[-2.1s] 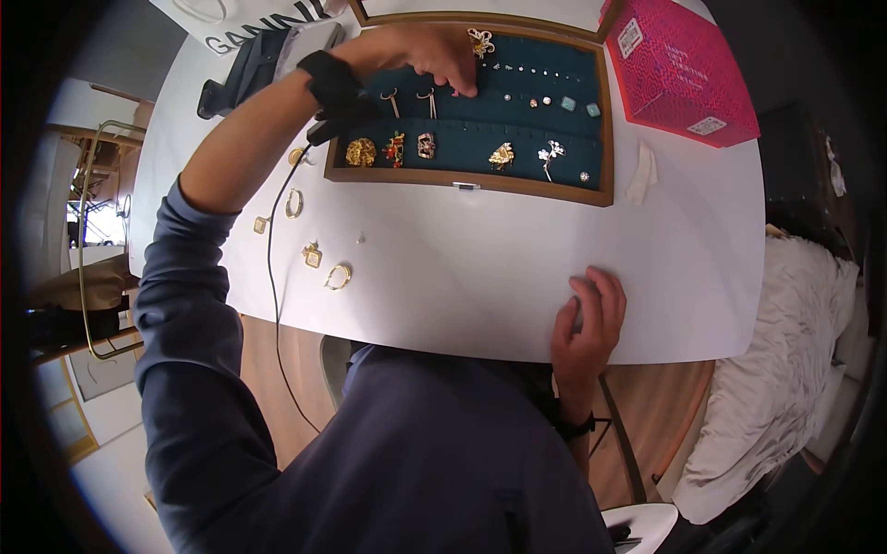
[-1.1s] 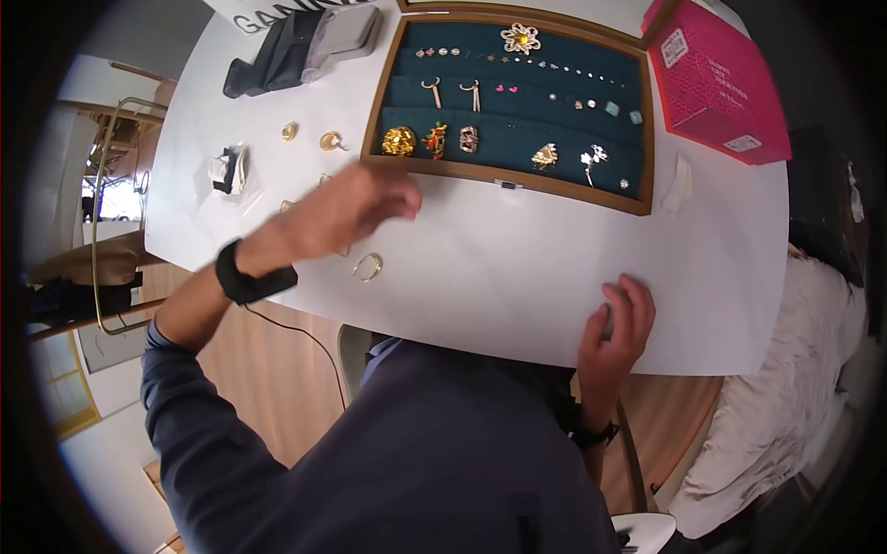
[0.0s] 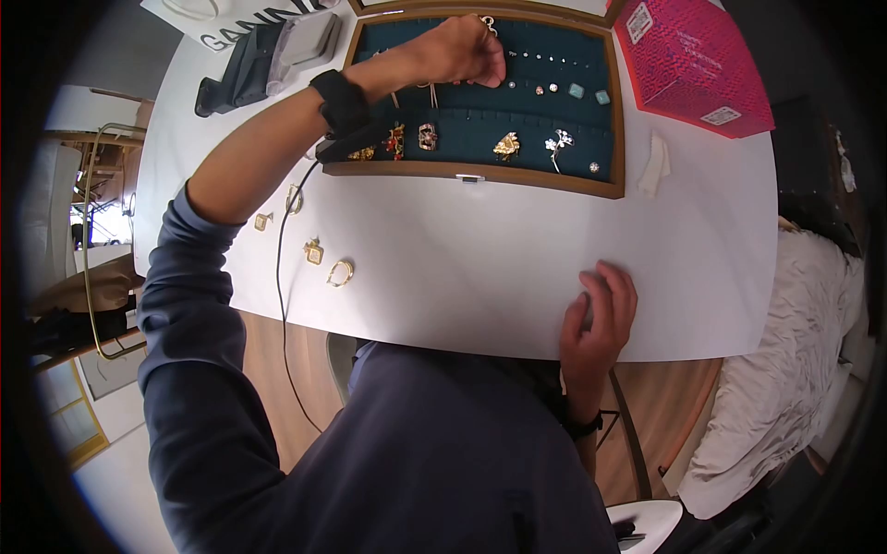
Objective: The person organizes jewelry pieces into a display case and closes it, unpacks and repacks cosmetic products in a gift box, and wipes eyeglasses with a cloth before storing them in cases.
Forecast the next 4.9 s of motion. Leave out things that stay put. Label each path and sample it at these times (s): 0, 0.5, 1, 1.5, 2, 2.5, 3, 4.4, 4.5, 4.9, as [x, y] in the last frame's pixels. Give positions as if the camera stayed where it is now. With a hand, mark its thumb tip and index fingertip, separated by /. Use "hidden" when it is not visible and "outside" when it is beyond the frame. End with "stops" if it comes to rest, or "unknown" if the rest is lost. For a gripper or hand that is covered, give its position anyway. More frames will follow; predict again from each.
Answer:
left hand: [489, 72]/[497, 75] [497, 81]/[496, 77] outside [254, 240]/[231, 200] [341, 284]/[313, 272] [325, 274]/[315, 278] [325, 274]/[315, 271] stops

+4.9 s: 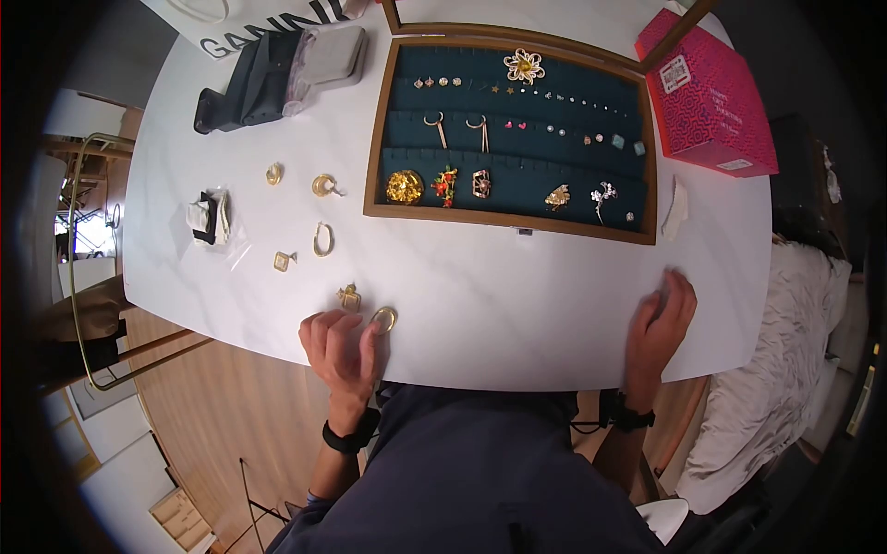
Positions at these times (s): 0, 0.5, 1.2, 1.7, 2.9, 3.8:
chunky gold earring: [274, 173] [274, 173] hidden hidden [274, 173] [398, 133]
left hand: [372, 324]/[357, 318] [373, 328]/[357, 320] [315, 195]/[319, 171] [300, 194]/[301, 172] [270, 179]/[267, 169] [404, 148]/[413, 125]

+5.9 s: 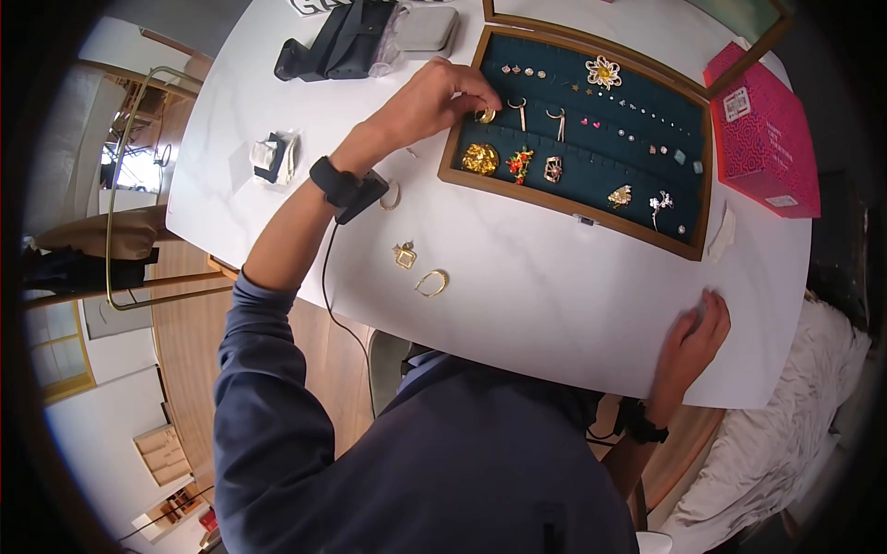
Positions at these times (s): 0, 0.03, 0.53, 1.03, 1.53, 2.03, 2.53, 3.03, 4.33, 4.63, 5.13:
chunky gold earring: [383, 139] [383, 139] [383, 139] [383, 139] [383, 139] [383, 139] [383, 139] [383, 139] [504, 95] [519, 84] [493, 88]
left hand: [484, 102]/[500, 104] [484, 104]/[500, 107] [476, 112]/[489, 110] [481, 113]/[493, 101] [480, 111]/[487, 108] [473, 100]/[478, 95] [462, 104]/[470, 97] [326, 85]/[330, 77] [480, 87]/[488, 91] [478, 105]/[492, 106] [457, 98]/[469, 86]
right hand: [696, 315]/[709, 292] [696, 315]/[709, 292] [696, 314]/[709, 292] [696, 315]/[710, 292] [552, 130]/[551, 118] [486, 108]/[493, 106] [488, 109]/[492, 110] [481, 99]/[485, 92] [493, 96]/[493, 84] [519, 89]/[511, 72] [500, 103]/[490, 85]

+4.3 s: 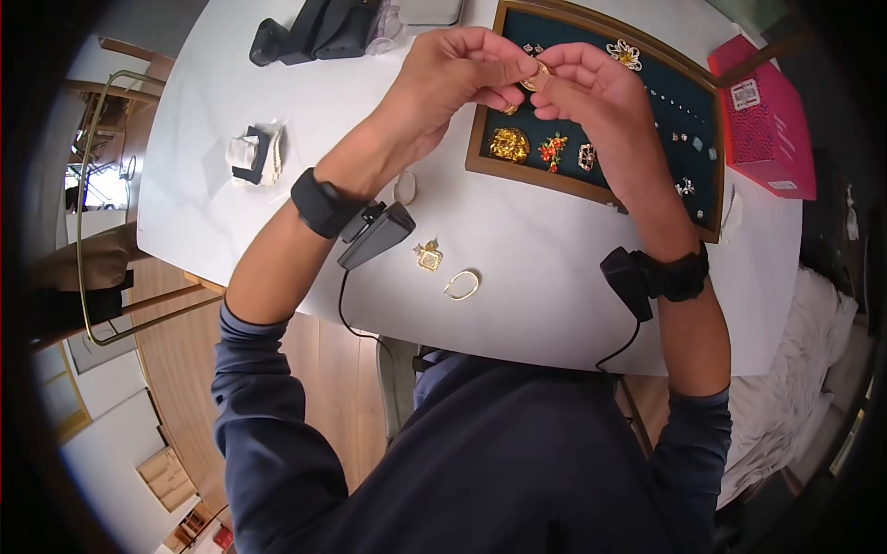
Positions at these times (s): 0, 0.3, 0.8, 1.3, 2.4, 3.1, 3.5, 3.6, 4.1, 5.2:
chunky gold earring: [534, 76] [550, 65] [524, 67] [552, 93] [530, 103] [537, 92] [539, 102] [539, 107] [538, 116] [538, 100]
left hand: [526, 66]/[529, 72] [518, 87]/[530, 88] [498, 78]/[511, 65] [483, 83]/[499, 71] [496, 112]/[520, 77] [506, 116]/[515, 95] [504, 119]/[516, 89] [504, 120]/[518, 88] [504, 117]/[519, 88] [506, 115]/[513, 92]
right hand: [541, 79]/[534, 64] [568, 73]/[554, 53] [556, 87]/[538, 66] [561, 94]/[556, 82] [544, 94]/[538, 90] [553, 93]/[549, 86] [549, 103]/[548, 91] [548, 106]/[547, 97] [546, 111]/[542, 104] [554, 95]/[546, 87]

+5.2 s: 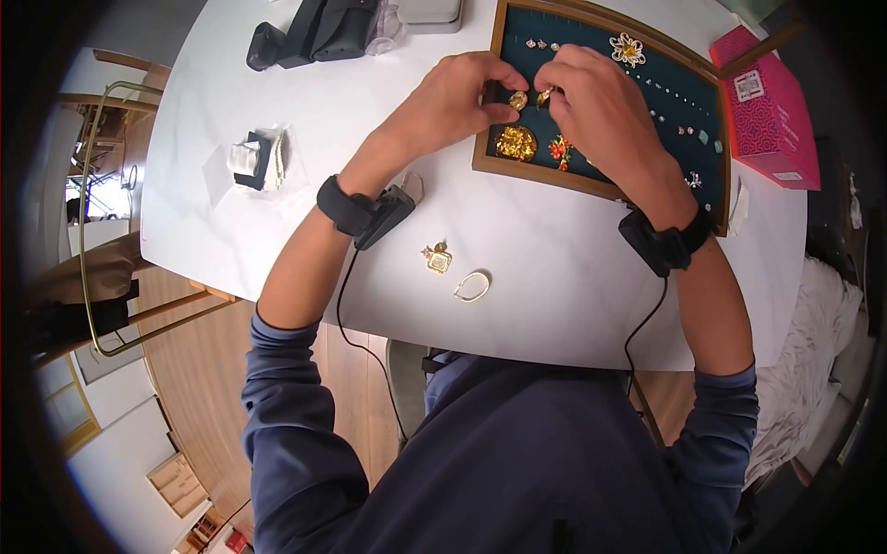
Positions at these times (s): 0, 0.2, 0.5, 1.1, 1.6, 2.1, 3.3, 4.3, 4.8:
left hand: [512, 113]/[518, 90] [511, 112]/[521, 91] [509, 111]/[519, 90] [512, 113]/[524, 87] [509, 100]/[519, 82] [517, 110]/[525, 91] [513, 105]/[523, 89] [513, 80]/[518, 70] [353, 163]/[348, 147]
right hand: [560, 91]/[551, 84] [571, 92]/[564, 79] [555, 98]/[551, 85] [558, 99]/[556, 98] [569, 102]/[557, 94] [561, 118]/[550, 106] [709, 246]/[704, 231] [703, 280]/[700, 272] [694, 284]/[690, 276]

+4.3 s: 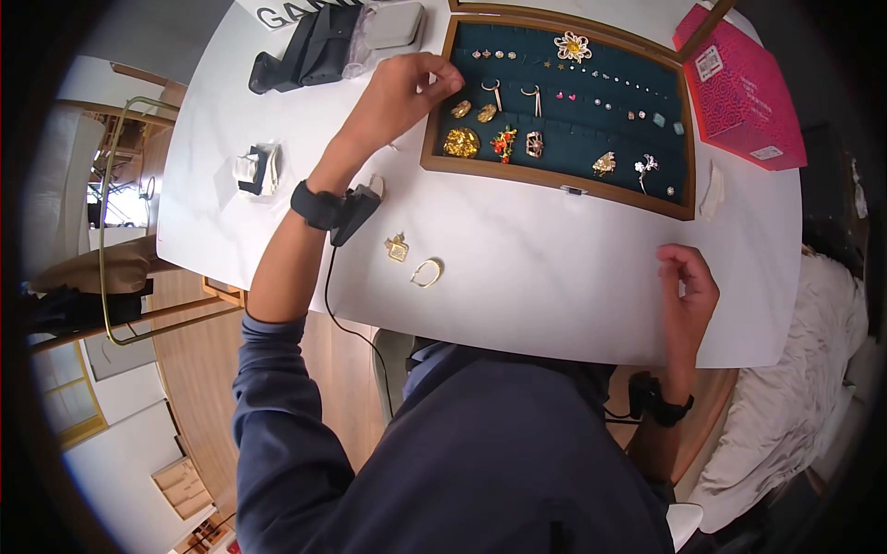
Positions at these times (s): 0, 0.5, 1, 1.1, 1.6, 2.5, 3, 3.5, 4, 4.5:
gold oval hoop earring: [377, 186] [377, 186] [377, 197] [367, 191] [503, 256] [541, 258] hidden hidden hidden hidden
small silver drop earring: [395, 145] [395, 145] [395, 145] [395, 145] [395, 145] [368, 180] [346, 212] [438, 276] [482, 273] [486, 276]
left hand: [453, 87]/[459, 78] [323, 168]/[318, 155] [366, 209]/[368, 194] [368, 210]/[366, 196] [500, 284]/[499, 271] [387, 146]/[389, 137] [332, 209]/[345, 207] [438, 278]/[441, 266] [479, 281]/[481, 267] [491, 285]/[483, 260]
right hand: [668, 264]/[662, 254] [657, 268]/[650, 259] [597, 265]/[586, 258] [584, 269]/[573, 259] [506, 276]/[502, 250] [575, 272]/[570, 258] [479, 269]/[466, 257] [446, 271]/[437, 264] [491, 273]/[486, 265] [492, 269]/[487, 260]

